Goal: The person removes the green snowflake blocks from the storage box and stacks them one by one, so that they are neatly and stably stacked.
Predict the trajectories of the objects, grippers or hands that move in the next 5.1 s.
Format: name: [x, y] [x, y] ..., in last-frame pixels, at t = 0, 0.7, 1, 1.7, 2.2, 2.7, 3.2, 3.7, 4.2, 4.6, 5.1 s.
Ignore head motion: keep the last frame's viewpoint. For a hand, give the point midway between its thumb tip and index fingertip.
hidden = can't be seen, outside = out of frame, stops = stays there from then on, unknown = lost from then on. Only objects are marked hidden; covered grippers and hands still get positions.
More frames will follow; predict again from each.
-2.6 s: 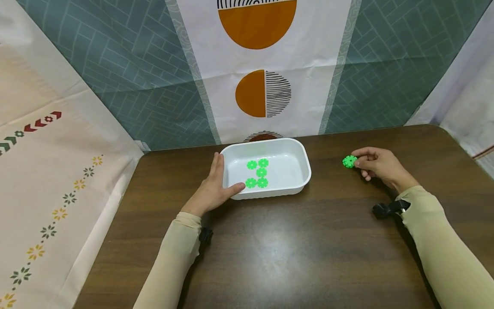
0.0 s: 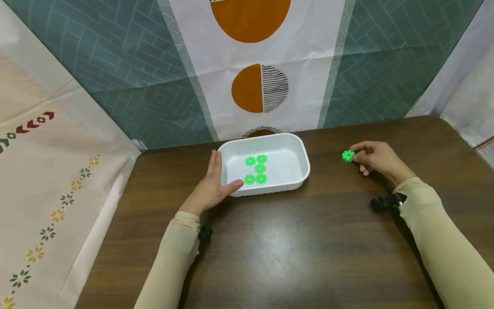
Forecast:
right hand: [350, 153] [349, 152] [345, 155] [345, 157] [345, 156] [345, 156] [344, 148] [312, 122] [264, 109] [242, 144] [248, 164]

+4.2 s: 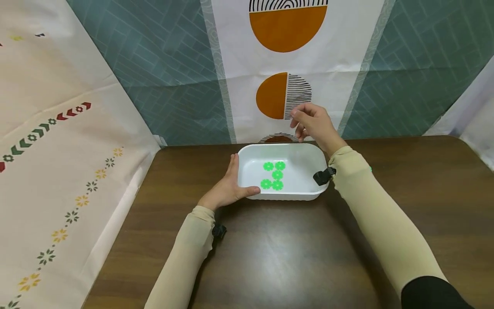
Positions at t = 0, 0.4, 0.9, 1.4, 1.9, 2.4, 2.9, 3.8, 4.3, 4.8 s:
green snowflake block: [269, 166] [269, 166] [269, 166] [266, 167] [260, 155] [273, 133] [293, 146] [366, 141] [375, 156] [370, 165]
right hand: [288, 116] [262, 147] [265, 168] [264, 169] [259, 155] [270, 131] [289, 145] [363, 138] [372, 154] [370, 162]

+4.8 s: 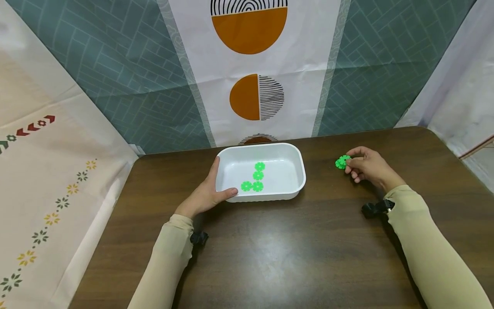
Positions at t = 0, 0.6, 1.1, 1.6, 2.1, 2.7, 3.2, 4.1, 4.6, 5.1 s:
right hand: [345, 158] [343, 159] [345, 159] [343, 159] [343, 160] [343, 160] [344, 155] [269, 121] [244, 143] [237, 175]

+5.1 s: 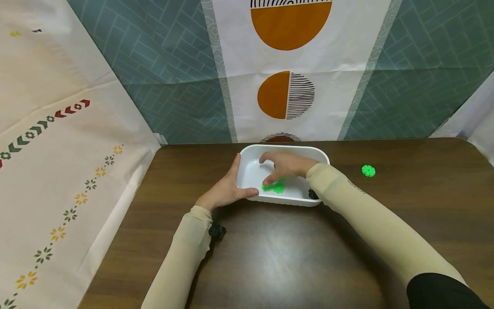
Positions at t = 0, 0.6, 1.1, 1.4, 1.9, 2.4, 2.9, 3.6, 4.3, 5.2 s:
green snowflake block: [267, 186] [267, 178] [268, 173] [268, 172] [267, 153] [286, 118] [303, 135] [342, 137] [372, 154] [374, 166]
right hand: [259, 174] [261, 176] [264, 176] [264, 174] [263, 152] [281, 116] [302, 132] [341, 136] [374, 155] [376, 166]

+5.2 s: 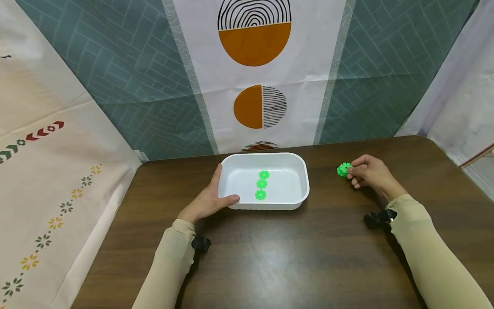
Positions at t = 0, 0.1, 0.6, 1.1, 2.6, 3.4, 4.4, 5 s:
right hand: [348, 168] [347, 168] [347, 168] [345, 167] [326, 157] [270, 131] [263, 174] [262, 180]

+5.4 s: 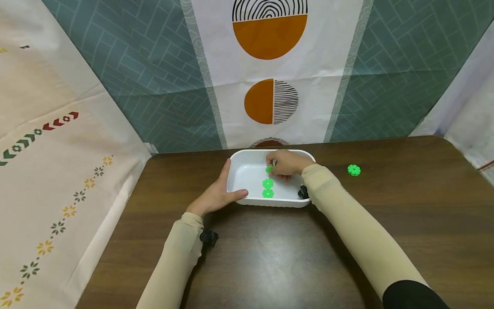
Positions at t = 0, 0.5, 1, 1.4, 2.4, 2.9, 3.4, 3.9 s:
green snowflake block: [269, 169] [266, 159] [272, 143] [277, 144] [309, 146] [327, 146] [339, 149] [345, 154]
right hand: [269, 172] [265, 162] [269, 146] [273, 144] [308, 144] [325, 143] [338, 146] [345, 150]

